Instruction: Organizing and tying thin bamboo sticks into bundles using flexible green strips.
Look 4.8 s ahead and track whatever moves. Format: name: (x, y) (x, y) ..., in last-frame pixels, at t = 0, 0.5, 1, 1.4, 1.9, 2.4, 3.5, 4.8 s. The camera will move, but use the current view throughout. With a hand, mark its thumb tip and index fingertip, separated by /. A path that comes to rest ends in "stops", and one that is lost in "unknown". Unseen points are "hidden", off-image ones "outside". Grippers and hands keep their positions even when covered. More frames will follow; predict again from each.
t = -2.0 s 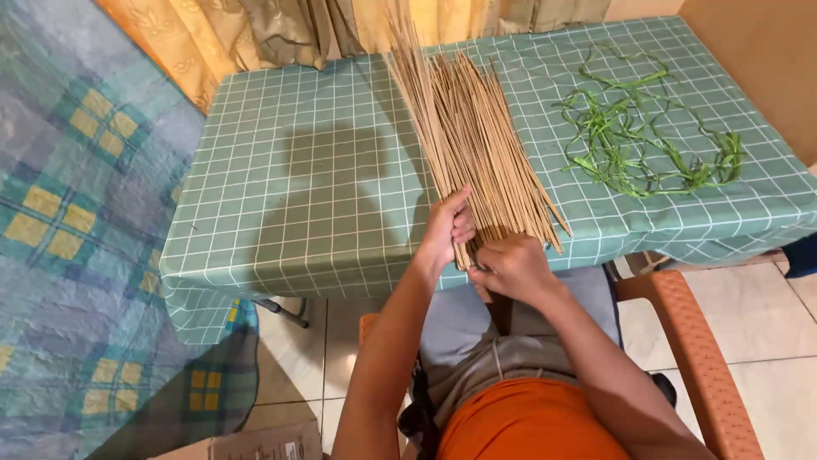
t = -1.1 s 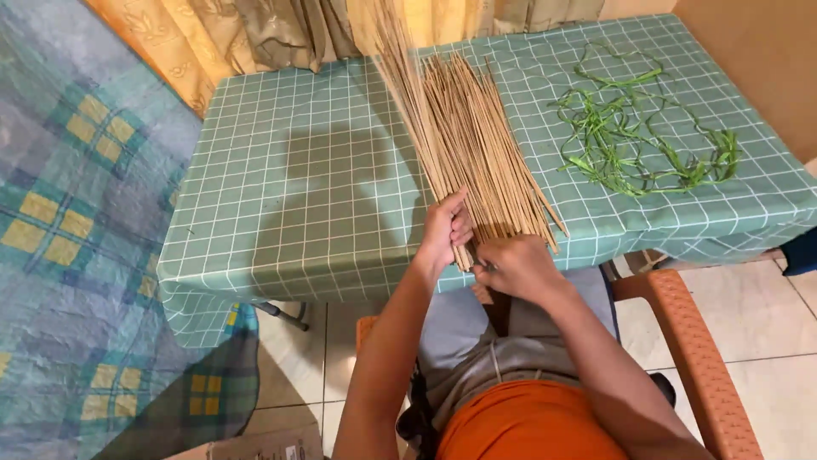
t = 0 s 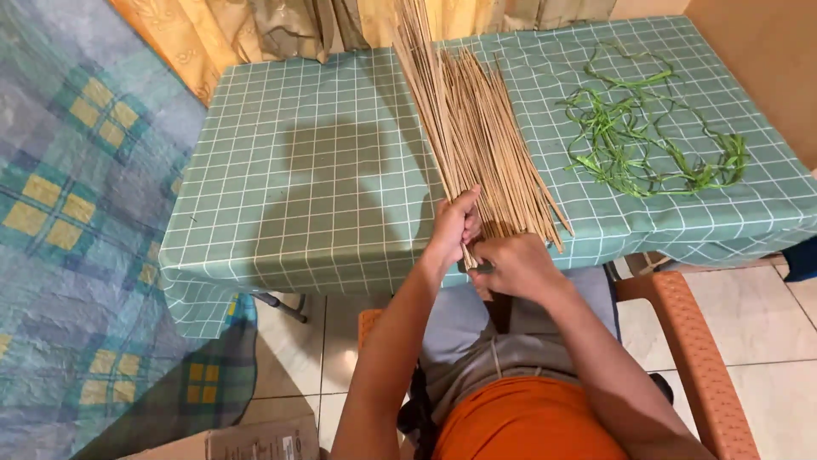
bundle of thin bamboo sticks: (437, 132) (437, 134) (436, 136) (436, 134) (431, 132) (425, 134) (455, 130) (441, 134)
left hand: (478, 184)/(467, 217) (476, 183)/(465, 212) (471, 178)/(465, 203) (471, 178)/(471, 202) (472, 178)/(474, 201) (473, 180)/(484, 191) (478, 178)/(474, 205) (474, 183)/(466, 207)
right hand: (476, 282)/(488, 267) (474, 276)/(487, 265) (530, 227)/(543, 229) (540, 221)/(546, 225) (573, 193)/(572, 194) (496, 233)/(492, 235) (478, 285)/(481, 269) (527, 230)/(543, 222)

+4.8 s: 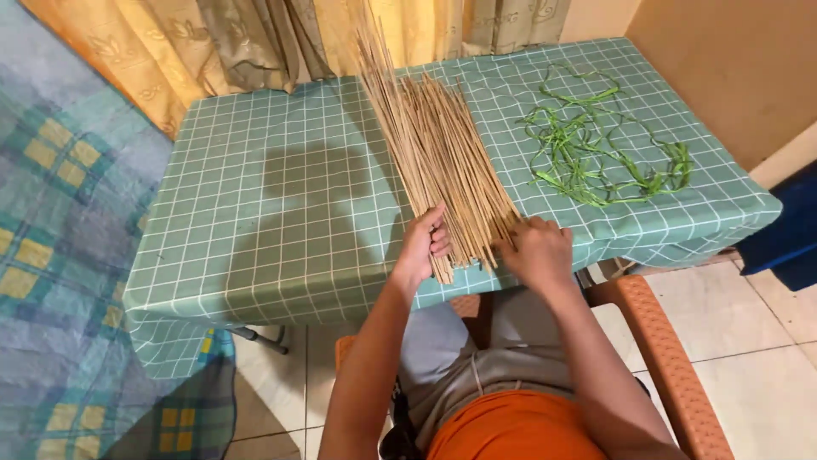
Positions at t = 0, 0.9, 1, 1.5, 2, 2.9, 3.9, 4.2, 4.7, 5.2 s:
bundle of thin bamboo sticks: (406, 157) (410, 154) (407, 156) (403, 150) (409, 152) (405, 149) (398, 156) (400, 156) (396, 156) (390, 138)
left hand: (442, 202)/(436, 226) (445, 201)/(440, 226) (442, 198)/(440, 226) (450, 204)/(451, 222) (449, 199)/(455, 215) (429, 197)/(455, 209) (436, 198)/(432, 225) (439, 197)/(432, 225) (436, 197)/(428, 225) (442, 201)/(437, 229)
right hand: (497, 244)/(511, 234) (536, 209)/(537, 197) (530, 210)/(529, 207) (462, 254)/(459, 246) (455, 259)/(454, 242) (483, 245)/(482, 223) (456, 289)/(463, 278) (454, 286)/(463, 277) (478, 256)/(487, 249) (443, 284)/(448, 239)

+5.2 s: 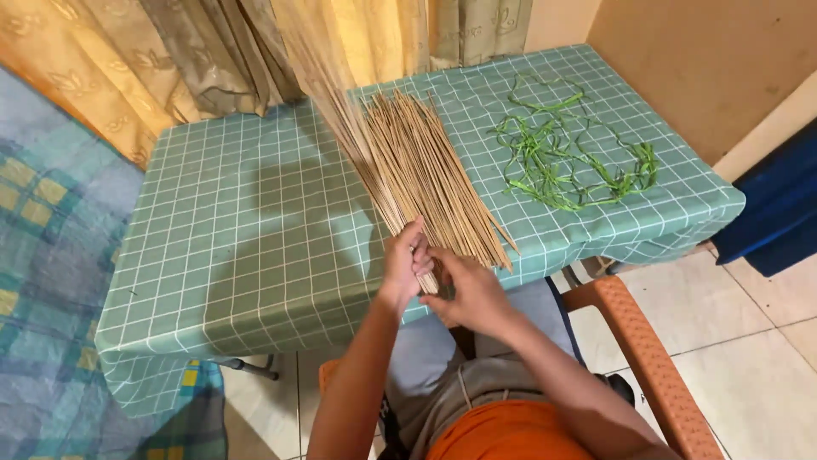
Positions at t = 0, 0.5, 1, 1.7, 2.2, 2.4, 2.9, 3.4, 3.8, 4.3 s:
bundle of thin bamboo sticks: (363, 156) (311, 200) (313, 256) (313, 250) (329, 245) (336, 246) (333, 244) (334, 250) (318, 257) (345, 255)
flexible green tying strip: hidden hidden hidden (546, 188) (505, 153) (472, 195) (477, 187) (453, 210) (410, 216) (455, 242)
left hand: (419, 215)/(416, 244) (443, 225)/(444, 239) (439, 238)/(452, 242) (418, 235)/(426, 238) (417, 234)/(434, 237) (419, 235)/(437, 238) (418, 232)/(434, 234) (416, 226)/(435, 228) (398, 219)/(418, 219) (432, 238)/(447, 235)
right hand: (425, 300)/(427, 254) (441, 276)/(449, 214) (458, 263)/(448, 203) (554, 208)/(557, 209) (504, 154)/(504, 147) (476, 173)/(473, 166) (477, 185)/(489, 162) (463, 223)/(464, 215) (426, 249)/(421, 252) (464, 212)/(455, 210)

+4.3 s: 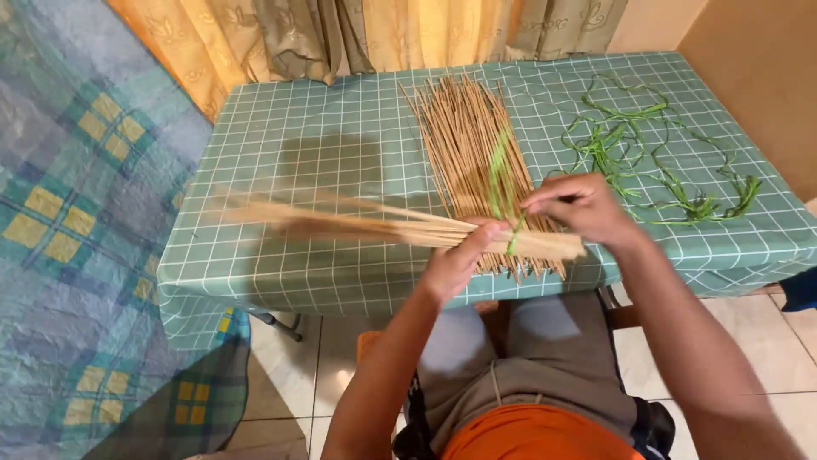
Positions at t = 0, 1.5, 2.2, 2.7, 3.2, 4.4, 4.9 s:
bundle of thin bamboo sticks: (402, 229) (338, 238) (363, 216) (322, 213) (336, 228) (336, 229) (366, 217)
flexible green tying strip: (514, 234) (468, 217) (479, 249) (460, 229) (475, 228) (443, 215) (453, 222)
left hand: (493, 226)/(507, 225) (462, 209)/(461, 206) (473, 241)/(467, 251) (450, 218)/(448, 213) (470, 220)/(464, 216) (426, 202)/(426, 203) (433, 204)/(436, 203)
right hand: (528, 205)/(520, 202) (482, 238)/(481, 232) (501, 195)/(486, 195) (477, 247)/(462, 252) (507, 291)/(482, 291) (489, 297)/(457, 284) (492, 242)/(472, 232)

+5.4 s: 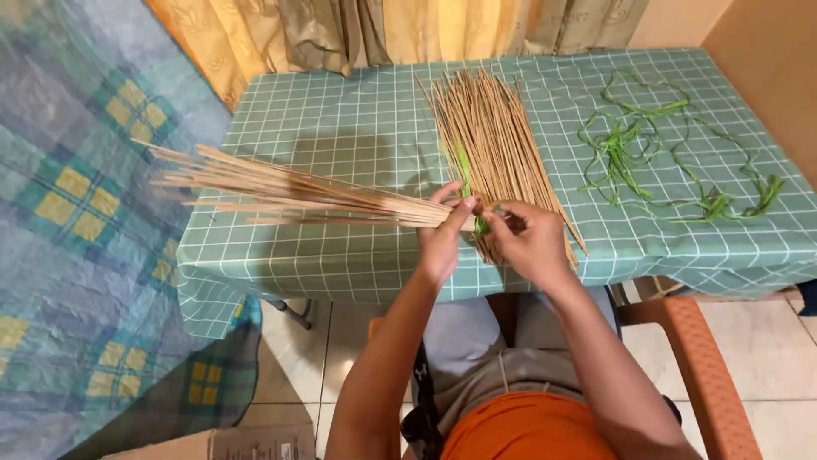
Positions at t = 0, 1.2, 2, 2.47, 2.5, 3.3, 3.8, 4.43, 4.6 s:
bundle of thin bamboo sticks: (342, 201) (351, 214) (374, 220) (369, 220) (369, 219) (366, 181) (383, 169) (408, 152) (425, 155)
flexible green tying strip: (480, 224) (499, 233) (515, 234) (512, 237) (512, 238) (493, 228) (486, 234) (502, 243) (508, 250)
left hand: (475, 198)/(463, 182) (490, 216)/(499, 214) (508, 223)/(505, 222) (504, 225)/(504, 229) (503, 225)/(504, 228) (474, 196)/(478, 210) (475, 197)/(480, 209) (497, 213)/(494, 220) (501, 218)/(495, 219)
right hand: (488, 215)/(485, 209) (508, 229)/(502, 219) (521, 226)/(518, 213) (517, 227)/(511, 218) (517, 228)/(511, 218) (514, 237)/(521, 249) (513, 237)/(520, 251) (497, 255)/(507, 234) (492, 266)/(506, 223)

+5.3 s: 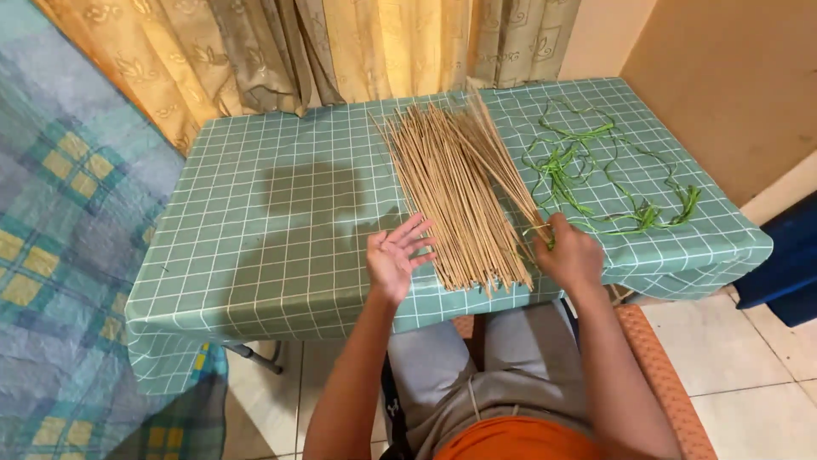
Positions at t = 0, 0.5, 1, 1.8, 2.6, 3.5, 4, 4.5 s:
bundle of thin bamboo sticks: (511, 176) (511, 176) (522, 190) stops
small bunch of thin bamboo sticks: hidden hidden hidden (468, 185) (406, 198) (428, 195) (439, 179) (446, 181)
left hand: (383, 230)/(419, 215) (380, 225)/(428, 223) (381, 226)/(428, 231) (438, 231)/(451, 236) (423, 228)/(432, 231) (450, 232)/(459, 229) (450, 214)/(462, 210) (457, 216)/(465, 213)
right hand: (536, 243)/(548, 231) (524, 219)/(532, 216) (489, 238)/(492, 240) (481, 238)/(480, 233) (457, 302)/(454, 289) (459, 281)/(462, 275) (486, 269)/(489, 260) (516, 243)/(509, 225)

